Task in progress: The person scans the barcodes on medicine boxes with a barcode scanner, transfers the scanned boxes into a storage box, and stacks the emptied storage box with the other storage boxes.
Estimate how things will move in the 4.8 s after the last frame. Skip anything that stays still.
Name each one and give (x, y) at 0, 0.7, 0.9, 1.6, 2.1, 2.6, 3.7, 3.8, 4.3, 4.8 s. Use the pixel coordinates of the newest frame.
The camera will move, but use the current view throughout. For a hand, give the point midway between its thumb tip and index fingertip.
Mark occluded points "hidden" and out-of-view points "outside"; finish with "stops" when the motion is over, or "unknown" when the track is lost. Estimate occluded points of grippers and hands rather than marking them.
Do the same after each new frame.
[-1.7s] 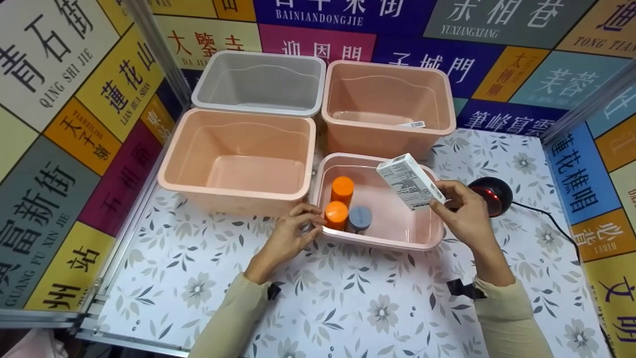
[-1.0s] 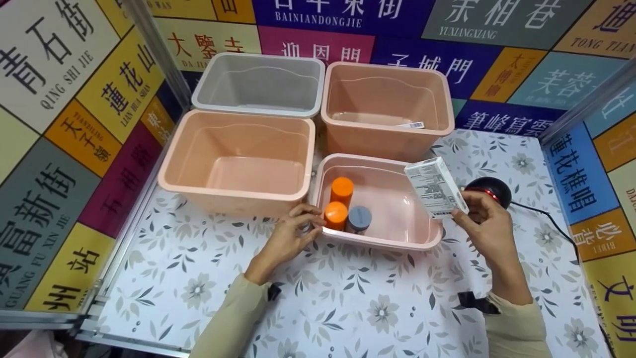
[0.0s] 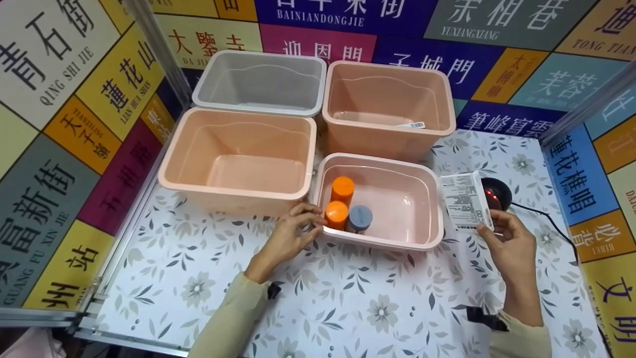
white medicine box: (466, 202) (470, 212) (468, 216) (467, 224) (467, 229) (468, 230) (472, 206) (471, 202) (468, 181) (464, 161)
right hand: (487, 214) (491, 226) (490, 229) (487, 236) (484, 240) (483, 241) (489, 220) (489, 217) (485, 196) (482, 177)

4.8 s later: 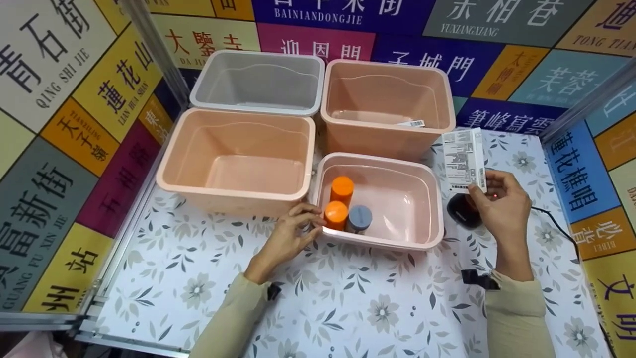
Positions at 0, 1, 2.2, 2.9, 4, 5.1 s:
white medicine box: (464, 160) (456, 118) (434, 104) (421, 108) (411, 121) hidden
right hand: (482, 175) (475, 133) (458, 114) (444, 112) (440, 115) (440, 129)

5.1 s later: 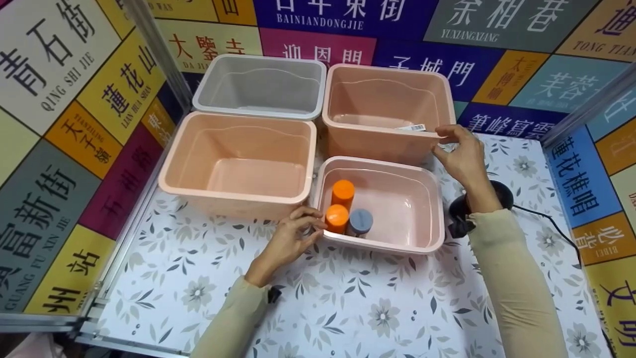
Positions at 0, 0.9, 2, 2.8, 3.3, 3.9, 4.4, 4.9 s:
right hand: (441, 134) (425, 157) (394, 192) (381, 204) (377, 210) (372, 217) (366, 219) (366, 219)

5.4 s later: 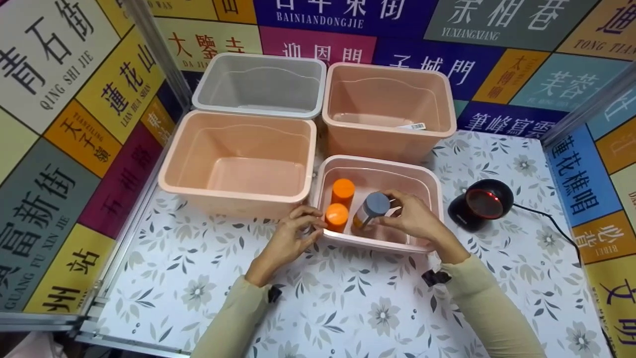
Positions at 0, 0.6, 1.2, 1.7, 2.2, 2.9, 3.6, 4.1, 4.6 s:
gray-capped medicine bottle: (371, 212) (384, 203) (402, 195) (422, 190) (447, 190) (482, 198) (487, 213) (486, 218) (483, 223)
right hand: (382, 205) (396, 195) (415, 186) (436, 181) (462, 183) (499, 192) (504, 207) (502, 211) (502, 216)

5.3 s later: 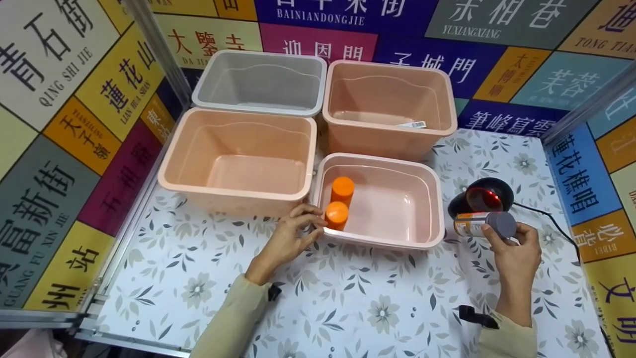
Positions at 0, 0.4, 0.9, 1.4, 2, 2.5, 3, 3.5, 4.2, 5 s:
gray-capped medicine bottle: (484, 225) (485, 227) (486, 226) (488, 226) (486, 216) (481, 206) (474, 193) (450, 172) (420, 149) (386, 127)
right hand: (502, 220) (504, 223) (505, 223) (507, 223) (506, 215) (501, 202) (492, 189) (469, 167) (437, 143) (402, 121)

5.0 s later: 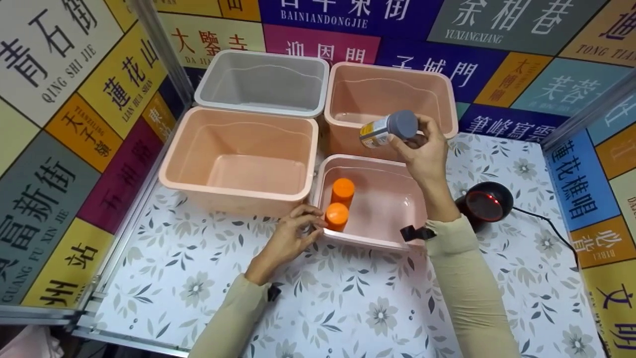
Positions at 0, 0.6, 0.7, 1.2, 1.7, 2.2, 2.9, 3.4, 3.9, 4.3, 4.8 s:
gray-capped medicine bottle: (388, 129) (362, 114) (357, 111) (338, 104) (328, 101) (320, 98) (313, 97) (309, 98) (308, 99) (300, 104) (300, 104)
right hand: (404, 124) (378, 108) (372, 105) (353, 97) (341, 95) (331, 91) (321, 89) (317, 92) stops

